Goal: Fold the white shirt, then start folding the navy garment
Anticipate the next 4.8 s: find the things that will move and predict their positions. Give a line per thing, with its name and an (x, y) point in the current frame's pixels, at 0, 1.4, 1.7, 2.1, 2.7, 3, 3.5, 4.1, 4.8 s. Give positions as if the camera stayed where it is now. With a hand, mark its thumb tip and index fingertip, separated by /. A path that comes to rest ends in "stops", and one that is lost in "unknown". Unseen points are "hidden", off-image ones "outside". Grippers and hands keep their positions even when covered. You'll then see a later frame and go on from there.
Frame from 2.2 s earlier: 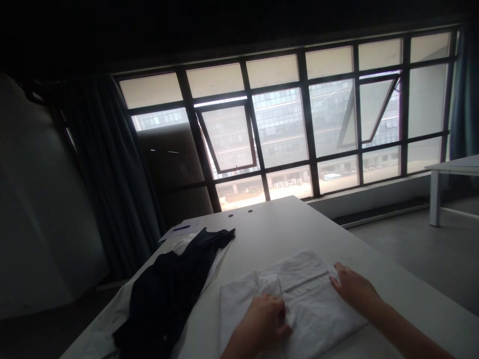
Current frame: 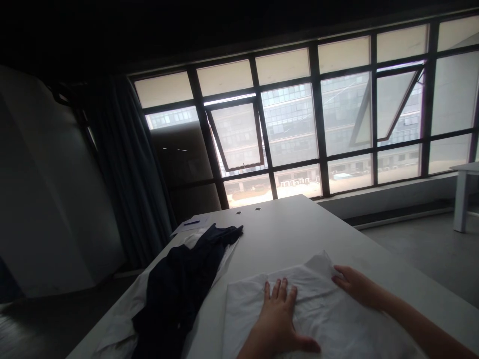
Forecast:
white shirt: (308, 311) (319, 293) (302, 297) (305, 303) (304, 298) stops
left hand: (321, 355)/(298, 285) (286, 345)/(280, 288) (280, 327)/(274, 287) (275, 320)/(274, 293) (280, 294)/(277, 303) (277, 294)/(275, 298) (279, 289)/(277, 285) (277, 290)/(273, 283) (281, 289)/(280, 283)
right hand: (333, 276)/(331, 276) (323, 229)/(322, 235) (282, 282)/(279, 280) (280, 293)/(277, 292) (279, 325)/(273, 302) (289, 342)/(279, 335) (290, 331)/(273, 316) (288, 343)/(282, 342) (284, 343)/(283, 347)

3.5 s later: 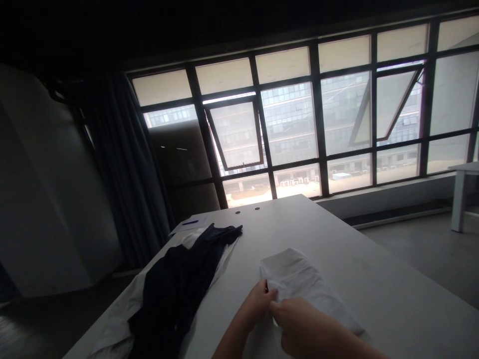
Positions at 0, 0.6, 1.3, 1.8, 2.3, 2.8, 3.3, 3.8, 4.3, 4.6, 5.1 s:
white shirt: (305, 297) (305, 298) (306, 299) (304, 297) (303, 299) (293, 270) (287, 269) (293, 270) stops
left hand: (279, 291)/(277, 287) (277, 291)/(272, 285) (281, 290)/(279, 284) (277, 288)/(276, 281) (274, 290)/(272, 288) (270, 290)/(276, 284) (289, 312)/(281, 284) (289, 306)/(284, 287) (290, 307)/(292, 301) (293, 309)/(294, 302) (292, 300)/(294, 301)
right hand: (290, 335)/(272, 319) (288, 347)/(282, 345) (283, 347)/(283, 350) (284, 340)/(277, 338) (274, 354)/(273, 350) (273, 312)/(266, 305) (304, 306)/(298, 296) (335, 291)/(321, 280) (341, 290)/(321, 283) (329, 296)/(303, 283) (319, 302)/(299, 288)

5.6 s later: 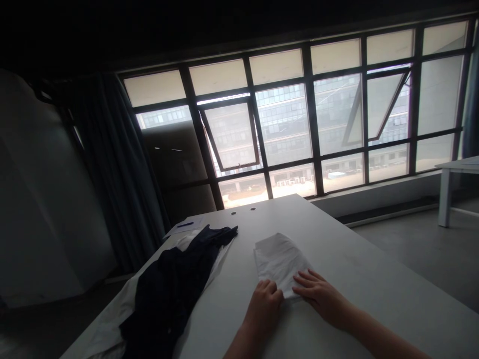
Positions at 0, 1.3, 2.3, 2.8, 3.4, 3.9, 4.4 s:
white shirt: (283, 268) (283, 269) (286, 280) (286, 279) (273, 277) stops
left hand: (280, 298)/(281, 303) (287, 302)/(294, 294) (299, 318)/(293, 286) (297, 312)/(289, 281) (287, 297)/(274, 275) stops
right hand: (302, 296)/(290, 291) (303, 294)/(293, 276) (298, 317)/(286, 287) (299, 315)/(286, 287) (303, 309)/(292, 285) (316, 306)/(297, 294) (315, 301)/(298, 292)

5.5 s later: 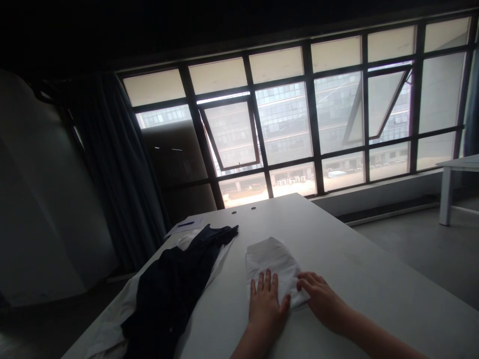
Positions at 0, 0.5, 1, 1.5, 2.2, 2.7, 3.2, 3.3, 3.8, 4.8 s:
left hand: (287, 293)/(276, 274) (288, 295)/(279, 275) (297, 310)/(298, 288) (297, 310)/(297, 286) unknown
right hand: (317, 304)/(298, 292) (318, 308)/(300, 299) (318, 301)/(305, 292) (319, 304)/(307, 297) (312, 292)/(306, 292) (304, 293)/(295, 290) (303, 301)/(288, 284) (301, 300)/(288, 286) (305, 303)/(299, 301) (311, 304)/(295, 295)

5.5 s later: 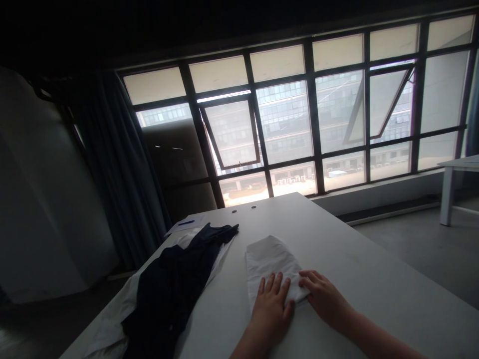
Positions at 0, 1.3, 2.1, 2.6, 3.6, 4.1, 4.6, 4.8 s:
white shirt: (275, 273) (275, 273) (276, 274) (276, 274) (276, 274) (277, 276) (280, 292) (280, 292)
right hand: (315, 296)/(299, 289) (314, 295)/(304, 283) (316, 300)/(305, 287) (315, 295)/(304, 283) (302, 315)/(288, 283) (301, 320)/(291, 298) (301, 306)/(303, 316) (302, 297)/(294, 284)

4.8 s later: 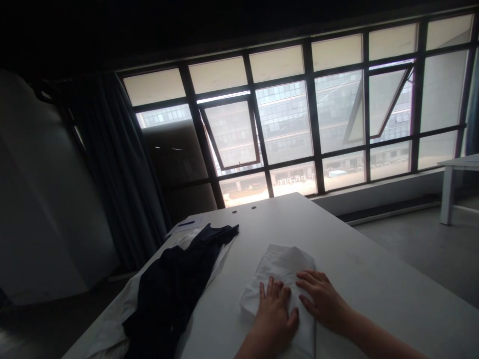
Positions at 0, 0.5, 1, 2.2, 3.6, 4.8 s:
white shirt: (281, 292) (287, 286) (285, 278) (275, 289) (275, 279) (276, 279)
left hand: (298, 310)/(292, 291) (274, 290)/(272, 276) (286, 295)/(287, 282) (284, 302)/(281, 292) (287, 297)/(285, 284) (284, 299)/(292, 284)
right hand: (302, 297)/(295, 284) (305, 312)/(300, 310) (317, 267)/(316, 271) (313, 271)/(307, 263) (304, 298)/(299, 296) (303, 279)/(302, 283)

